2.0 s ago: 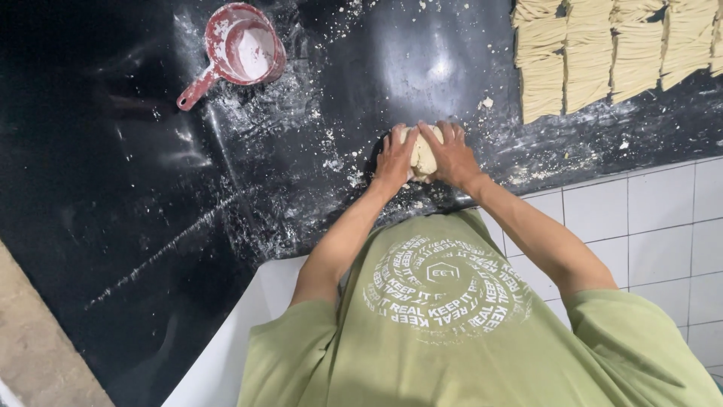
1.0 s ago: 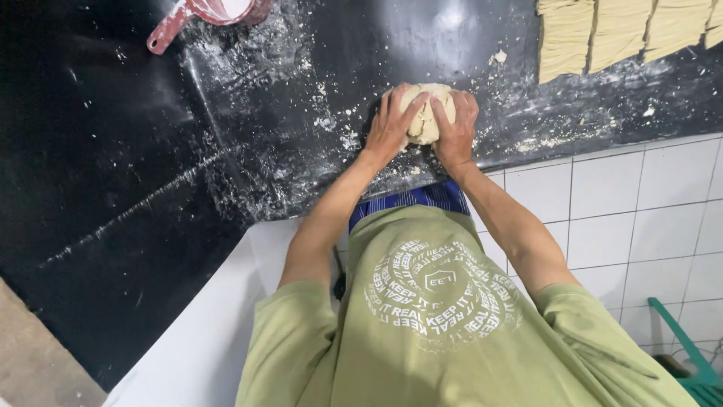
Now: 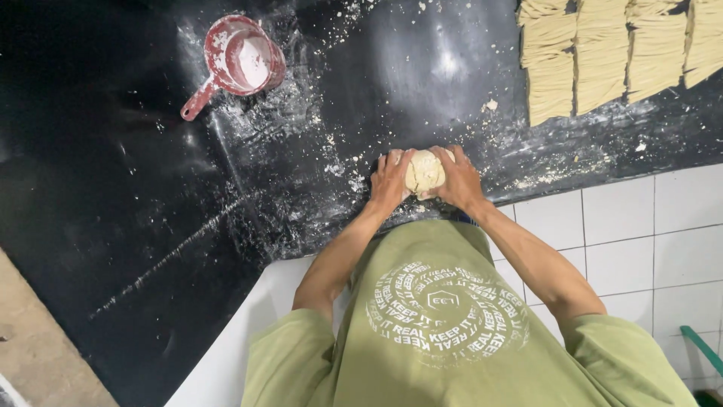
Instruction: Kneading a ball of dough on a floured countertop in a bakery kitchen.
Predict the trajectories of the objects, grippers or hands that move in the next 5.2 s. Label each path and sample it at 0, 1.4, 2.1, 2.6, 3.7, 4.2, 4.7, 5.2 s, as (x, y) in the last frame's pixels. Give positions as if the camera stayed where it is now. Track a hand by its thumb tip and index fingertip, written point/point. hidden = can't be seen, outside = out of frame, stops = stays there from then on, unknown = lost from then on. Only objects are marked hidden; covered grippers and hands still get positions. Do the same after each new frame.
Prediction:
pale yellow dough ball: (425, 172) (420, 131) (423, 125) (396, 108) (400, 89) (407, 122) (406, 125) (398, 106)
left hand: (402, 192)/(411, 153) (416, 158)/(412, 108) (412, 144)/(412, 102) (401, 141)/(383, 84) (403, 118)/(386, 69) (410, 151)/(401, 107) (391, 111)/(390, 109) (376, 84)/(379, 91)
right hand: (426, 196)/(431, 150) (425, 156)/(417, 105) (429, 128)/(429, 111) (405, 133)/(396, 83) (404, 113)/(395, 65) (414, 153)/(411, 107) (404, 109)/(414, 99) (402, 73)/(407, 81)

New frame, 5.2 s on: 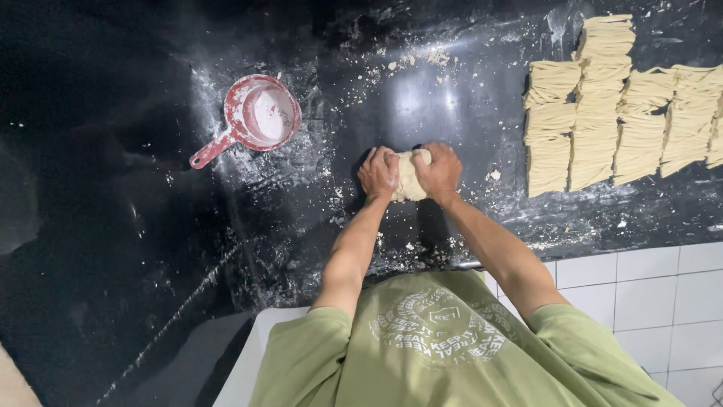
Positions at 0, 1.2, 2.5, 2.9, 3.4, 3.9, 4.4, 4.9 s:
pale yellow dough ball: (409, 175) (419, 210) (427, 211) (419, 199) (392, 190) (395, 172) (393, 165) (413, 189)
left hand: (389, 152)/(391, 158) (413, 236)/(407, 189) (419, 205)/(405, 175) (406, 181)/(395, 162) (373, 174)/(364, 164) (377, 171)/(379, 156) (374, 157)/(377, 143) (415, 182)/(390, 162)
right hand: (416, 147)/(420, 153) (424, 242)/(412, 191) (436, 238)/(448, 196) (426, 224)/(442, 183) (374, 198)/(398, 156) (379, 168)/(394, 152) (376, 148)/(394, 145) (411, 187)/(425, 181)

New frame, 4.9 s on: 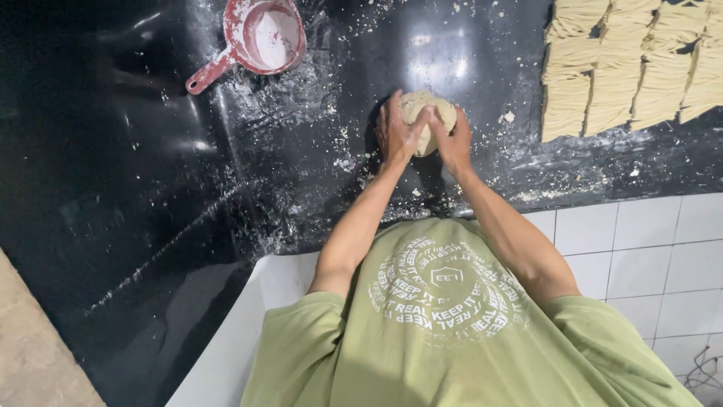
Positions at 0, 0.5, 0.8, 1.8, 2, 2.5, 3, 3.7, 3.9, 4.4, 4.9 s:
pale yellow dough ball: (427, 120) (407, 100) (408, 95) (426, 130) (439, 139) (452, 137) (454, 115) (435, 123) (431, 120) (437, 108) (434, 62)
left hand: (430, 111)/(402, 93) (399, 96)/(389, 85) (394, 87)/(390, 88) (427, 158)/(407, 108) (441, 173)/(427, 116) (458, 165)/(446, 118) (469, 131)/(446, 92) (452, 119)/(409, 101) (434, 146)/(395, 103) (449, 116)/(436, 88) (429, 44)/(421, 47)
right hand: (427, 113)/(440, 111) (402, 106)/(424, 76) (402, 89)/(418, 68) (442, 133)/(446, 128) (445, 128)/(453, 115) (454, 125)/(451, 115) (468, 88)/(460, 85) (448, 91)/(445, 76) (437, 139)/(456, 112) (418, 155)/(454, 91) (419, 95)/(442, 31)

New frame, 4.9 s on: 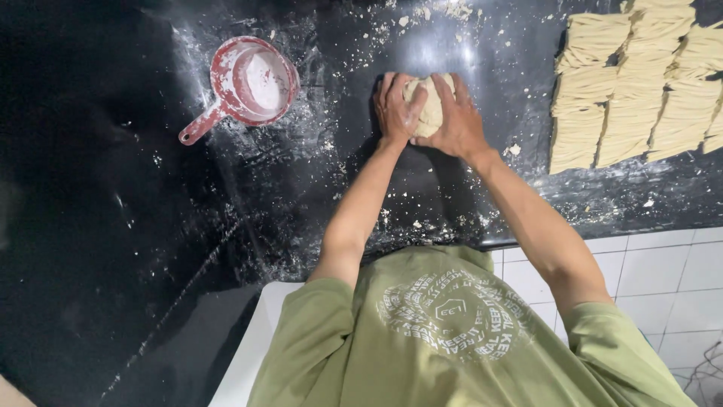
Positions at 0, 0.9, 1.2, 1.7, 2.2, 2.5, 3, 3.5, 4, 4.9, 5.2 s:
pale yellow dough ball: (428, 106) (430, 139) (427, 168) (406, 163) (403, 154) (405, 154) (413, 192) (411, 202) (406, 189) (428, 201) (451, 193)
left hand: (423, 87)/(415, 86) (416, 132)/(421, 120) (402, 153)/(398, 152) (395, 153)/(393, 139) (383, 130)/(387, 126) (386, 129)/(388, 125) (395, 156)/(394, 153) (401, 184)/(400, 177) (392, 165)/(391, 167) (432, 204)/(403, 168) (466, 181)/(453, 159)
right hand: (412, 143)/(436, 76) (414, 167)/(436, 128) (430, 211)/(422, 191) (403, 157)/(412, 148) (400, 125)/(408, 125) (400, 129)/(407, 126) (432, 177)/(428, 174) (403, 180)/(410, 176) (414, 159)/(414, 159) (450, 193)/(453, 180) (470, 202)/(473, 181)

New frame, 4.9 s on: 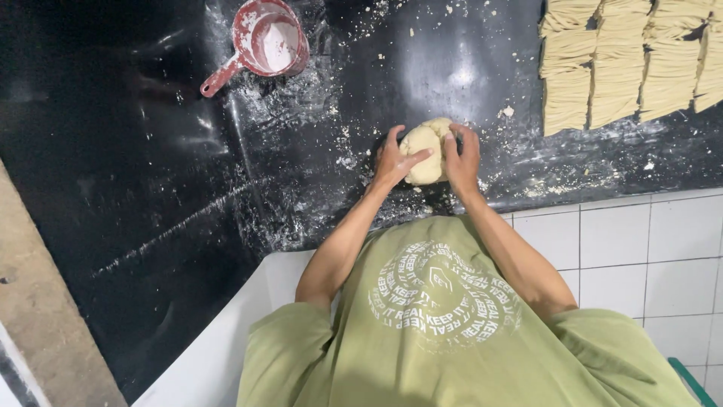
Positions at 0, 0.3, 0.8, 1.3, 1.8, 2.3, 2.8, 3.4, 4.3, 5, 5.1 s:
pale yellow dough ball: (427, 151) (449, 140) (463, 120) (467, 104) (435, 139) (436, 157) (430, 133) (427, 113) (405, 123) (401, 114) (400, 117)
left hand: (431, 153)/(404, 126) (463, 130)/(450, 112) (467, 103)/(468, 90) (480, 66)/(473, 68) (443, 113)/(431, 114) (435, 153)/(430, 138) (415, 118)/(416, 118) (415, 87)/(412, 91) (401, 156)/(398, 101) (395, 139)/(393, 90) (392, 145)/(393, 96)
right hand: (447, 138)/(450, 127) (465, 137)/(469, 125) (476, 111)/(478, 103) (493, 73)/(488, 75) (440, 138)/(441, 123) (441, 144)/(450, 132) (438, 106)/(442, 108) (434, 78)/(434, 83) (407, 152)/(403, 96) (406, 133)/(401, 88) (407, 138)/(402, 92)

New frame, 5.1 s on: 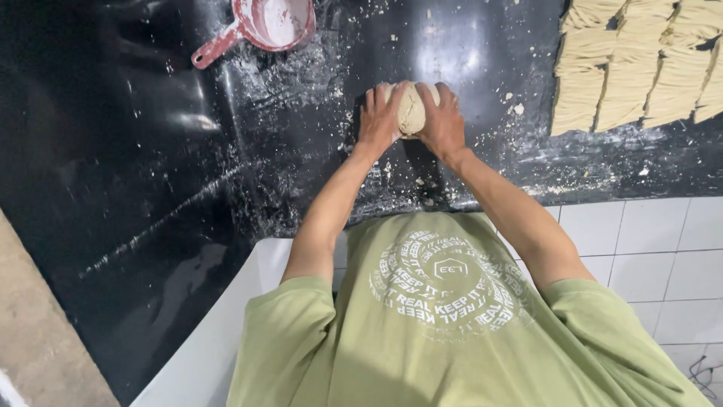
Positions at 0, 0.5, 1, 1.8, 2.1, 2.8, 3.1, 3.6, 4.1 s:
pale yellow dough ball: (411, 110) (405, 164) (398, 162) (401, 124) (400, 120) (396, 122) (394, 115) (431, 103) (476, 94)
left hand: (399, 137)/(405, 86) (386, 187)/(395, 130) (383, 194)/(394, 144) (378, 147)/(391, 105) (392, 150)/(385, 95) (391, 154)/(378, 107) (390, 145)/(373, 99) (411, 122)/(414, 74) (492, 85)/(483, 74)
right hand: (417, 133)/(417, 84) (411, 190)/(415, 137) (404, 189)/(402, 138) (414, 146)/(403, 103) (419, 151)/(399, 111) (406, 147)/(405, 93) (404, 132)/(402, 81) (425, 131)/(455, 76) (491, 83)/(483, 73)

